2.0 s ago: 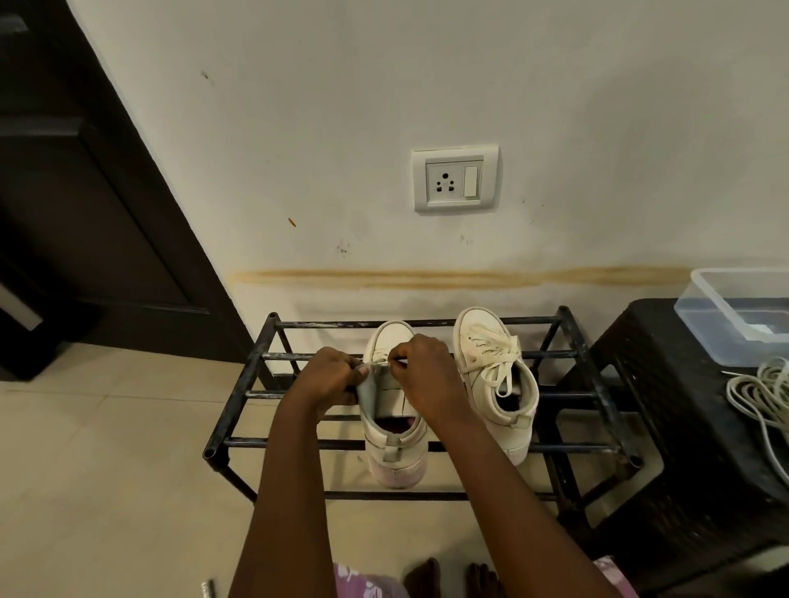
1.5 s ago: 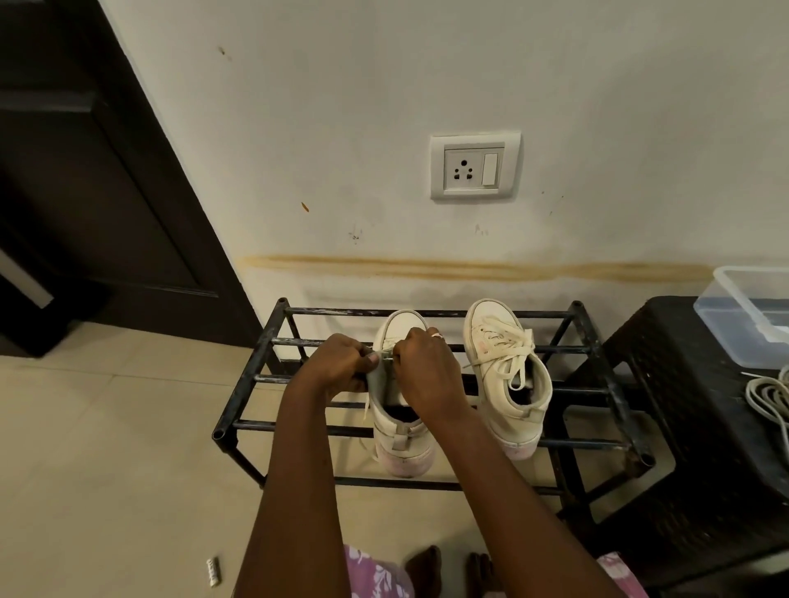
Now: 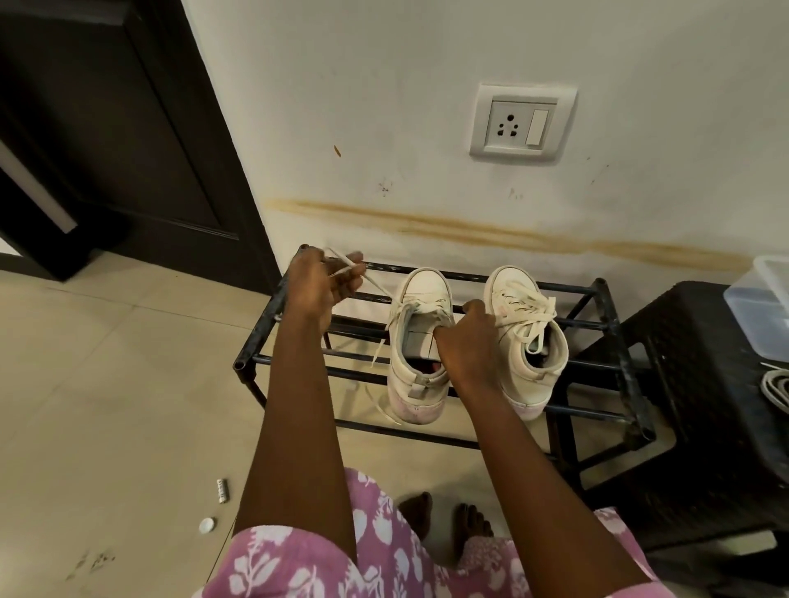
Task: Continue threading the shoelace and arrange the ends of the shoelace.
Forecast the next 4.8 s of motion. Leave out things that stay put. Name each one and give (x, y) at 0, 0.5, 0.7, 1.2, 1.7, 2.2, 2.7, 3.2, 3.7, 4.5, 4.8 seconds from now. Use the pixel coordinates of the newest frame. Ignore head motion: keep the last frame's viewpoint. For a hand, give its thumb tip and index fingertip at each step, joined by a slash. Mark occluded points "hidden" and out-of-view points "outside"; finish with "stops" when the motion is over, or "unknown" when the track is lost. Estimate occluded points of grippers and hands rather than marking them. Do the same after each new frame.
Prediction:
flat white shoelace: (374, 282) (393, 308) (409, 307) (389, 301) (343, 292) (412, 306) (392, 318) (402, 313) (396, 288) (446, 251) (461, 243)
left hand: (319, 256)/(344, 253) (330, 237)/(332, 235) (404, 304)/(408, 301) (362, 282)/(369, 282) (241, 267)/(232, 256) (408, 305)/(408, 303) (388, 318)/(389, 312) (401, 315)/(398, 315) (408, 254)/(416, 259) (430, 251)/(442, 243) (392, 260)/(402, 260)
right hand: (447, 325)/(466, 305) (443, 326)/(467, 318) (445, 324)/(470, 316) (448, 327)/(472, 317) (445, 324)/(470, 318) (451, 324)/(469, 310) (454, 317)/(467, 306) (430, 283)/(450, 284) (409, 288)/(415, 273) (468, 228)/(471, 216) (523, 213)/(530, 205)

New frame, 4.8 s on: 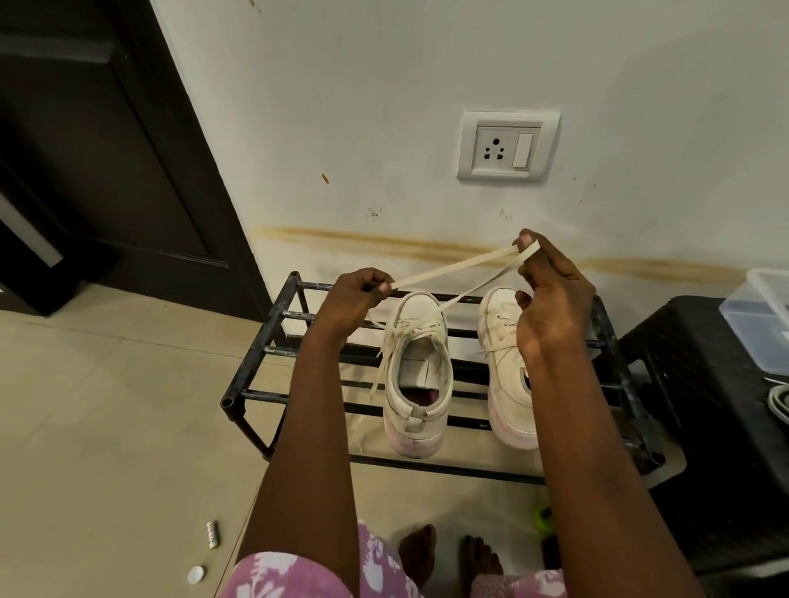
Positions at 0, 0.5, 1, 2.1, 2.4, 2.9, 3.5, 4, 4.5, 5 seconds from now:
flat white shoelace: (454, 269) (455, 271) (474, 293) (426, 286) (430, 298) (439, 303) (416, 330) (442, 334) (451, 338) (443, 336)
left hand: (384, 287)/(394, 287) (348, 288)/(360, 288) (457, 262)/(469, 258) (348, 267)/(362, 268) (448, 259)/(455, 249) (452, 285)/(456, 283) (415, 316)/(414, 322) (429, 328)/(430, 330) (448, 337)/(444, 334) (439, 336)/(432, 337)
right hand: (515, 238)/(521, 230) (549, 233)/(555, 230) (466, 259)/(470, 246) (499, 266)/(500, 257) (444, 281)/(455, 278) (449, 281)/(452, 277) (435, 341)/(439, 330) (468, 349)/(454, 338) (474, 355)/(460, 341) (461, 336)/(450, 335)

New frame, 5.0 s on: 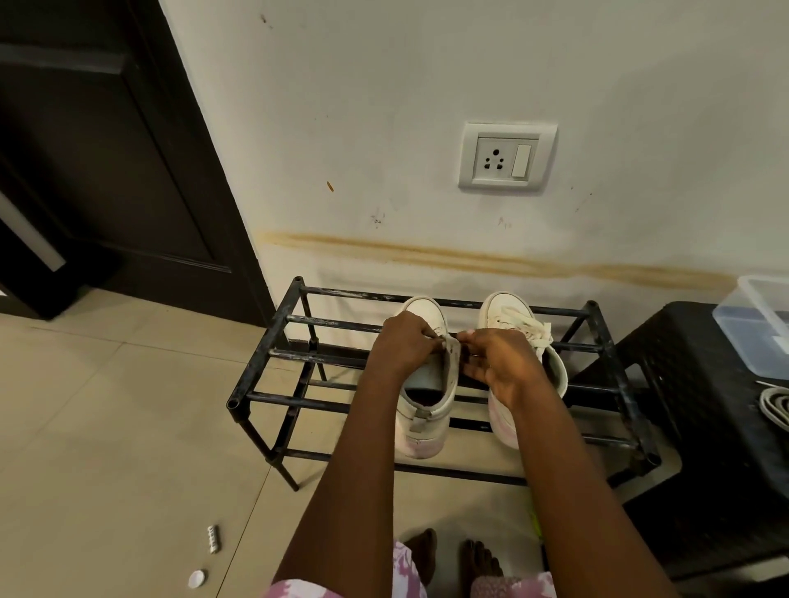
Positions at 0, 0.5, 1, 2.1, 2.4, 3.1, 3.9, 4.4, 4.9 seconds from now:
flat white shoelace: (446, 338) (448, 341) (523, 321) (424, 334) (436, 335) (487, 346) (425, 337) (423, 338) (387, 324)
left hand: (442, 338)/(435, 339) (440, 341)/(435, 340) (434, 334)/(422, 332) (407, 298)/(416, 303) (414, 310)/(423, 309) (404, 336)/(403, 336) (405, 356)/(404, 352) (387, 349)/(392, 350) (403, 300)/(405, 301)
right hand: (464, 338)/(453, 337) (466, 340)/(455, 342) (657, 299)/(651, 281) (450, 337)/(442, 334) (496, 329)/(479, 330) (609, 325)/(616, 336) (465, 341)/(446, 339) (474, 343)/(448, 338) (395, 329)/(391, 319)

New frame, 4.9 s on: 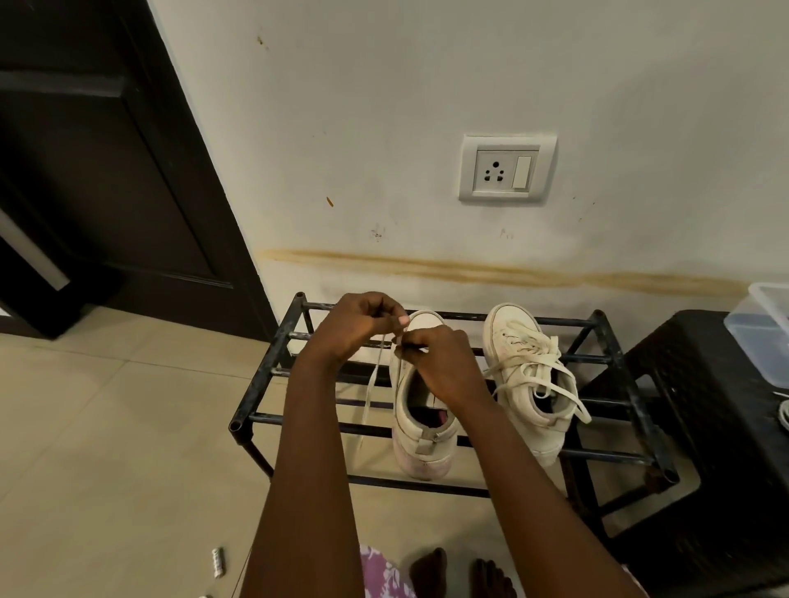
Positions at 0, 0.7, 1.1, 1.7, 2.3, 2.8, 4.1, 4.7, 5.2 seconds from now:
white sneaker with pink sole: (424, 396) (424, 396) (424, 396) (424, 396) (424, 396) (424, 396) (428, 395) (448, 390) (439, 393)
flat white shoelace: (390, 343) (449, 297) (475, 296) (528, 333) (473, 267) (435, 272) (443, 353) (472, 356) (459, 353)
left hand: (405, 318)/(407, 319) (419, 311)/(430, 309) (372, 317)/(387, 321) (394, 304)/(407, 302) (424, 274)/(434, 281) (341, 270)/(347, 273) (426, 349)/(427, 351) (467, 361)/(464, 367) (450, 355)/(449, 364)
right hand: (397, 347)/(394, 337) (480, 276)/(485, 261) (571, 261)/(577, 257) (566, 263)/(572, 251) (517, 257)/(522, 247) (531, 270)/(536, 267) (461, 359)/(451, 361) (493, 365)/(488, 377) (474, 360)/(473, 372)

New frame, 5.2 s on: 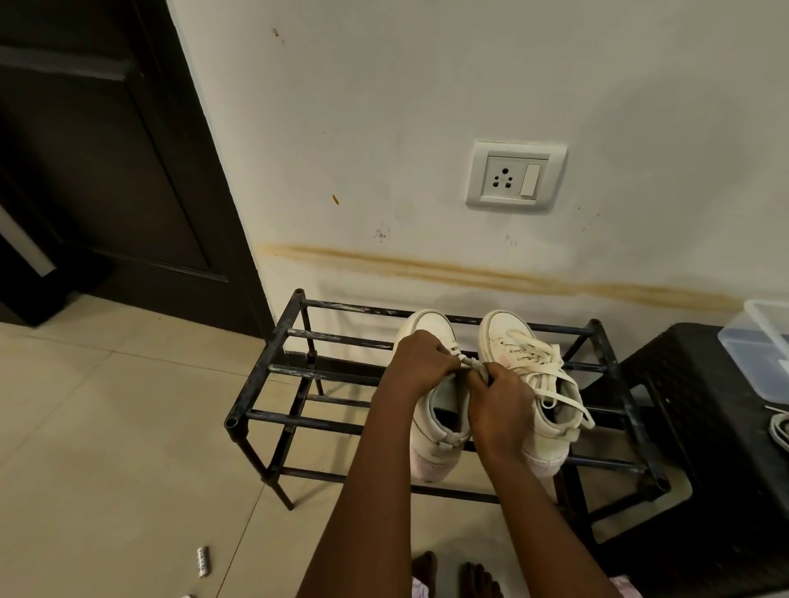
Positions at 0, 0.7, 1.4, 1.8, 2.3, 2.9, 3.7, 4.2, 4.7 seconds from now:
flat white shoelace: (462, 358) (450, 362) (446, 367) (454, 359) (451, 360) (456, 365) (463, 362) (515, 364) (529, 381)
left hand: (453, 359)/(452, 368) (445, 357)/(440, 369) (428, 362)/(421, 369) (448, 354)/(449, 360) (443, 360)/(442, 361) (449, 361)/(447, 365) (415, 354)/(435, 347) (380, 320)/(386, 315) (416, 328)/(430, 329)
right hand: (477, 365)/(475, 377) (459, 381)/(464, 382) (416, 408)/(434, 398) (467, 372)/(462, 367) (464, 373)/(457, 364) (468, 375)/(461, 362) (514, 332)/(497, 331) (749, 335)/(744, 329) (708, 295)/(699, 292)

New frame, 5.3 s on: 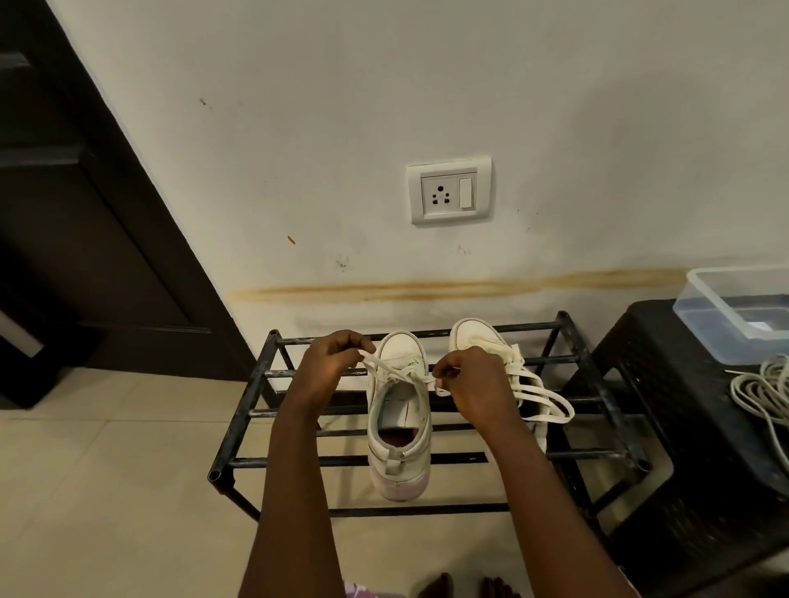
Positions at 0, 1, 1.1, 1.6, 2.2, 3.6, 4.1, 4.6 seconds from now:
flat white shoelace: (422, 380) (449, 380) (452, 382) (429, 384) (413, 376) (457, 313) (483, 297) (482, 306)
left hand: (362, 354)/(376, 352) (380, 372)/(392, 357) (378, 370)/(393, 353) (393, 370)/(404, 368) (394, 367)/(408, 368) (433, 328)/(438, 332) (407, 340)/(424, 341) (491, 304)/(491, 293)
right hand: (445, 373)/(432, 369) (540, 353)/(539, 352) (556, 356)/(560, 356) (442, 381)/(443, 394) (413, 382)/(411, 385) (474, 288)/(481, 276) (548, 237)/(550, 229) (487, 273)/(494, 259)

